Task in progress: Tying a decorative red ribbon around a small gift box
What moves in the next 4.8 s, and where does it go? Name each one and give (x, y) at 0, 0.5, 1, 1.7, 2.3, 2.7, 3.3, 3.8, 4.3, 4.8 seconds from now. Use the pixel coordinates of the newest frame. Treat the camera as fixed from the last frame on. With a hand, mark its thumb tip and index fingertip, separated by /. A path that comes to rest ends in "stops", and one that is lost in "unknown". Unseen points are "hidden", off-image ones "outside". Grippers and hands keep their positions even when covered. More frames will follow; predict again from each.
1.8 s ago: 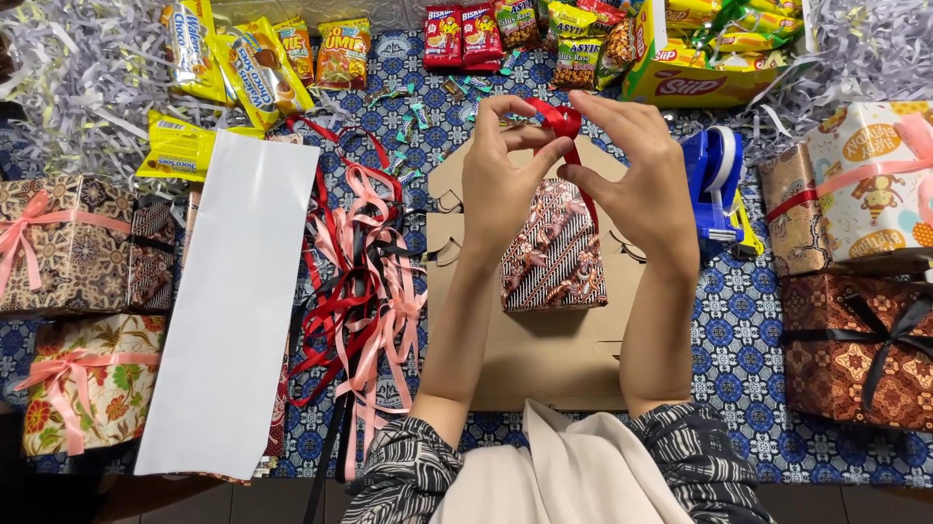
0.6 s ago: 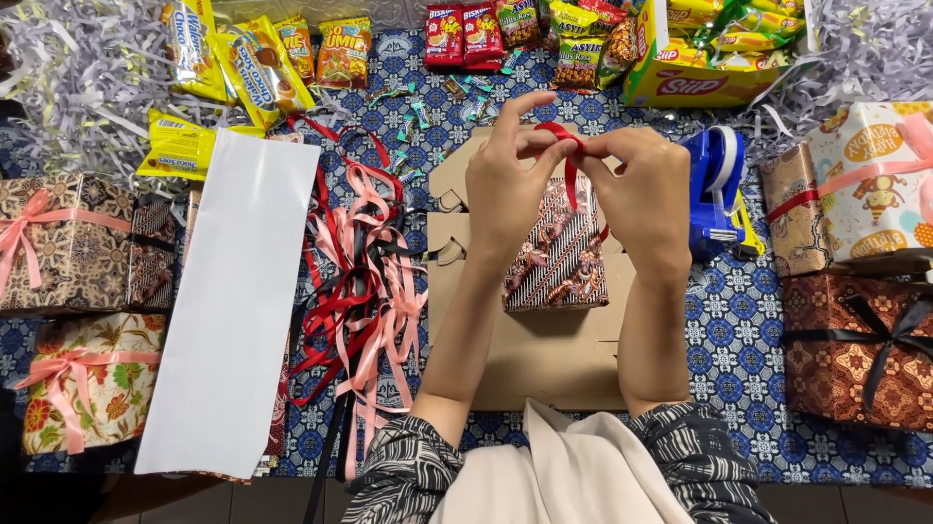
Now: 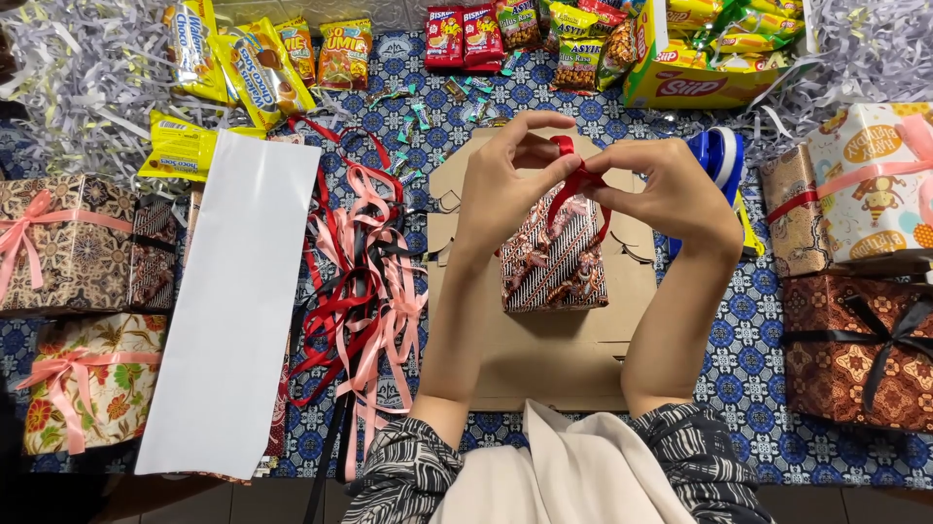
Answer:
red satin ribbon: (574, 175) (575, 171) (595, 154) (595, 157) (572, 179) (574, 199) (563, 219) (551, 230) (548, 232) (541, 232)
left hand: (580, 164)/(568, 122) (585, 156)/(577, 123) (578, 148)/(583, 118) (579, 158)/(587, 133) (528, 162)/(521, 130) (518, 182)/(512, 157) (465, 191)/(461, 177) (444, 210)/(443, 202) (435, 225)/(432, 213) (418, 250)/(416, 250)
right hand: (592, 191)/(575, 180) (568, 172)/(583, 167) (576, 147)/(585, 141) (590, 149)/(589, 143) (623, 175)/(625, 169) (642, 184)/(650, 176) (673, 196)/(681, 193) (685, 215)/(687, 209) (679, 213)/(683, 216) (648, 184)/(646, 185)

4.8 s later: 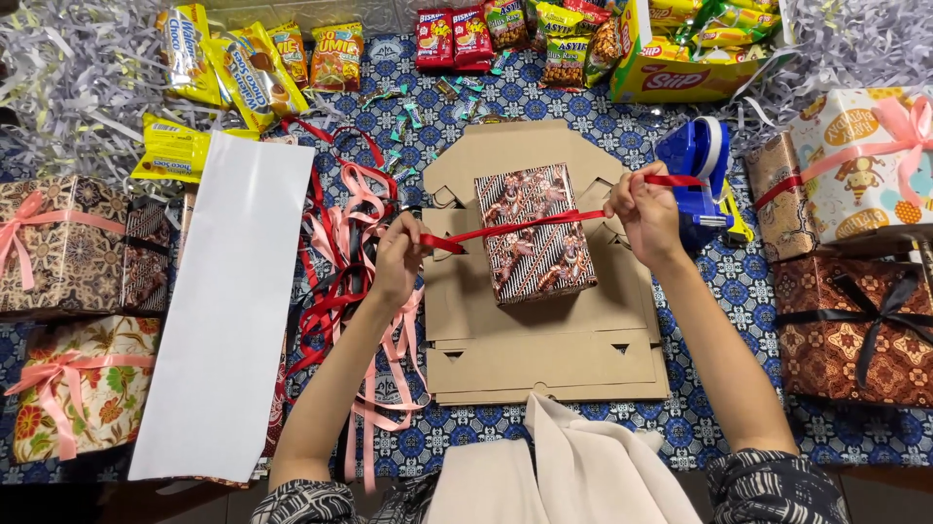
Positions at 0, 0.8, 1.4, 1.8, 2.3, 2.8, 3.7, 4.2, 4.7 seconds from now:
small gift box in striped batik paper: (534, 233) (543, 234) (550, 243) (546, 242) (543, 243) (531, 239) (540, 243) (548, 241) (548, 242)
left hand: (415, 244)/(412, 243) (494, 244)/(484, 208) (516, 262)/(505, 201) (500, 234)/(479, 244) (496, 242)/(478, 244) (482, 215)/(474, 235) (500, 243)/(480, 248) stops
right hand: (639, 172)/(638, 173) (603, 209)/(600, 206) (581, 223)/(588, 221) (581, 225)/(583, 223) (605, 208)/(588, 221) (576, 222)/(577, 230) (582, 212)/(577, 221) (568, 221)/(579, 212) (551, 224)/(574, 206)

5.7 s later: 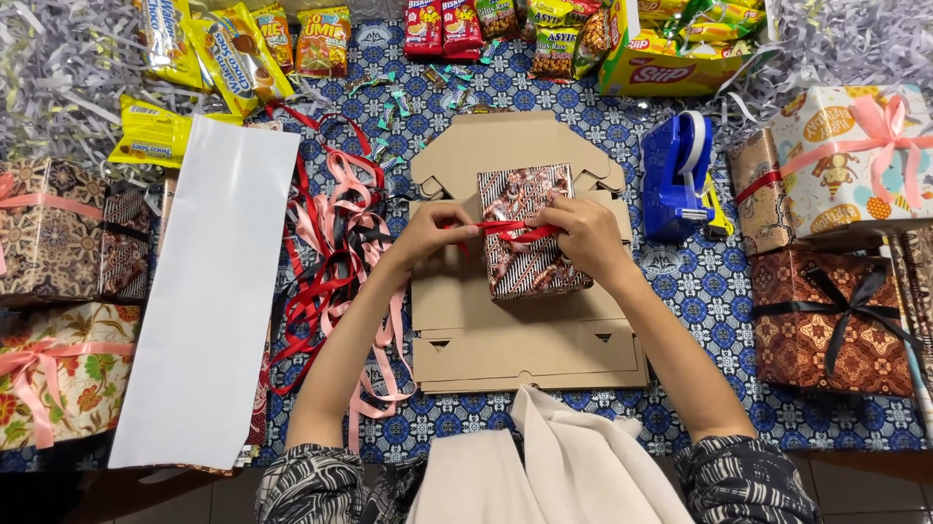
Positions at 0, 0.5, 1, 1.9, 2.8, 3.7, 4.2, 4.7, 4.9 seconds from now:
left hand: (480, 232)/(474, 231) (436, 251)/(428, 241) (405, 203)/(399, 202) (530, 369)/(523, 356) (514, 246)/(500, 242) (500, 222)/(495, 217) (501, 225)/(479, 219) (491, 231)/(481, 229) (500, 253)/(500, 250)

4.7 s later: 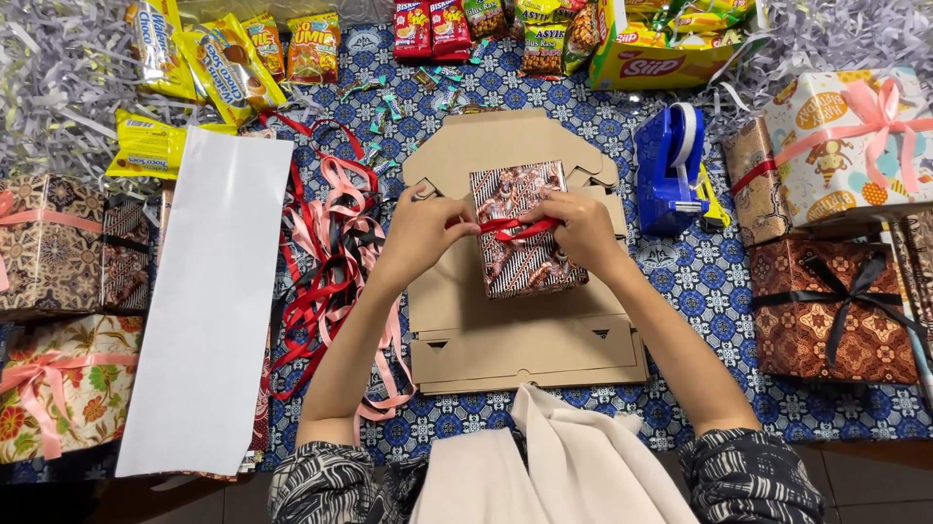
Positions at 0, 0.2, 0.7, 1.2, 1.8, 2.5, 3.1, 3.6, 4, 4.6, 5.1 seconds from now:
left hand: (480, 230)/(470, 228) (489, 251)/(489, 248) (501, 218)/(495, 218) (473, 236)/(466, 232) (539, 225)/(534, 224) (520, 210)/(520, 196) (516, 213)/(517, 201) (527, 226)/(521, 216) (514, 219)/(504, 212) (516, 224)/(514, 219) (513, 221)/(514, 214)

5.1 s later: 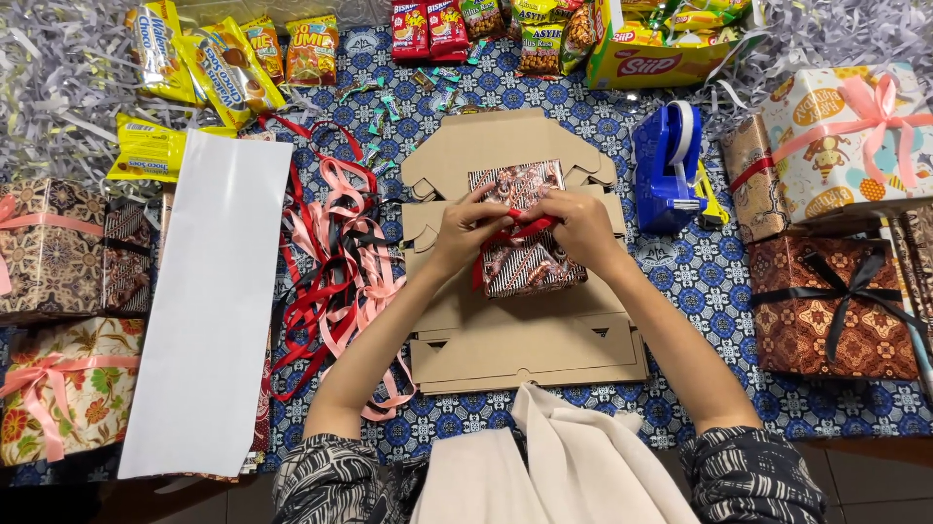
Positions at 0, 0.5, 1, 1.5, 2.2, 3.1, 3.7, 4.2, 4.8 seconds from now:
left hand: (512, 221)/(512, 214) (517, 224)/(516, 212) (517, 224)/(519, 200) (519, 225)/(516, 198) (520, 225)/(517, 200) (519, 224)/(516, 199) stops
right hand: (537, 214)/(528, 218) (536, 214)/(529, 218) (535, 208)/(544, 177) (669, 146)/(624, 182) (568, 259)/(570, 259) (541, 252)/(553, 260) (550, 252)/(554, 259) (533, 223)/(532, 221) (554, 184)/(552, 190)

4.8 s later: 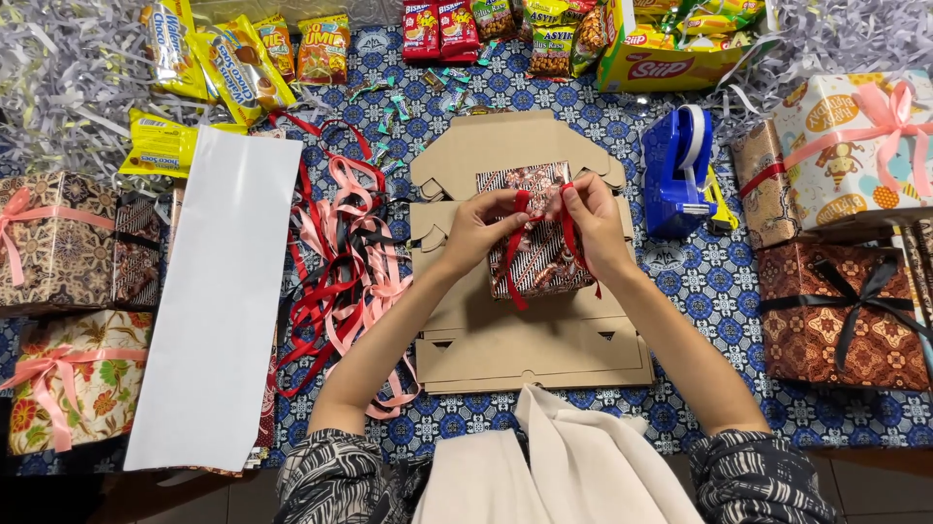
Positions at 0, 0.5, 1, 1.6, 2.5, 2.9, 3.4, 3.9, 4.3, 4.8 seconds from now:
right hand: (565, 186)/(563, 192) (551, 198)/(553, 197) (540, 207)/(540, 208) (548, 202)/(545, 192) (550, 204)/(541, 191) (552, 204)/(545, 184) (552, 212)/(553, 180) (544, 219)/(546, 190) (545, 225)/(548, 197) (547, 210)/(553, 186)

